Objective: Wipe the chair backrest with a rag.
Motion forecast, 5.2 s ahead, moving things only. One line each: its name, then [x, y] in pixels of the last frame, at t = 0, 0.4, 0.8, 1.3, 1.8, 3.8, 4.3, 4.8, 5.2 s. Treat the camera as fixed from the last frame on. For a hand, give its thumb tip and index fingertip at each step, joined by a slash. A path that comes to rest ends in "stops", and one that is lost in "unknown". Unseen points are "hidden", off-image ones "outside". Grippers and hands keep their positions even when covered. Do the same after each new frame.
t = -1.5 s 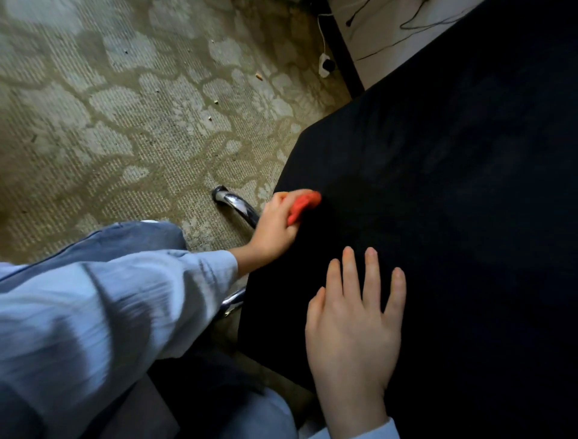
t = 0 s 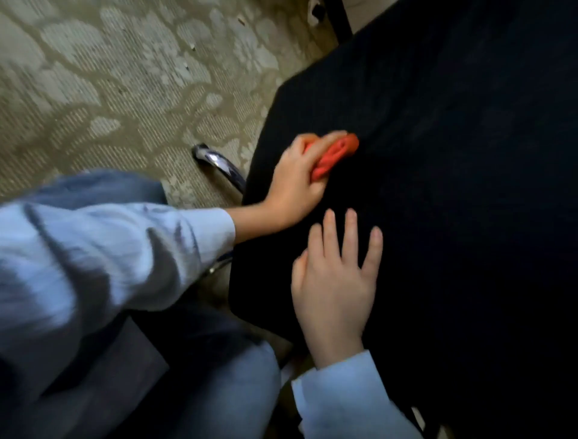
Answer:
red rag: hidden [270, 167] [267, 181] [299, 168] [314, 163] [305, 117] [398, 239] outside outside

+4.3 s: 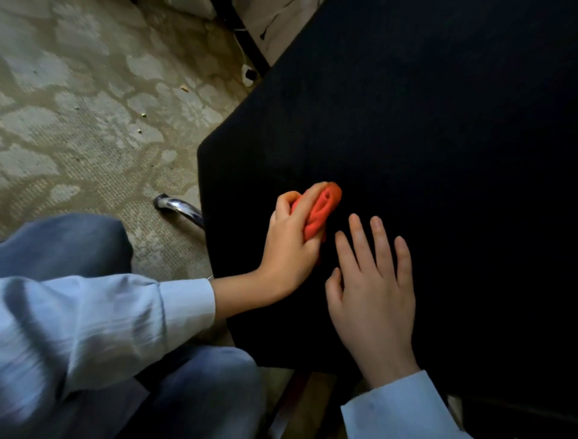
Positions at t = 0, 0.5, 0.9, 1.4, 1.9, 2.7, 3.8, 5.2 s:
red rag: [318, 208] [458, 284] outside outside outside outside [358, 111] [332, 331]
black swivel chair: [384, 186] [384, 186] [384, 186] [384, 186] [396, 213] [339, 190] [361, 158] [370, 223]
left hand: [319, 221]/[324, 176] [446, 299]/[502, 278] outside unknown
right hand: [341, 267]/[345, 233] [457, 358]/[448, 323] [555, 414]/outside outside outside [437, 167]/outside [340, 198]/[347, 168] [340, 323]/[347, 322]

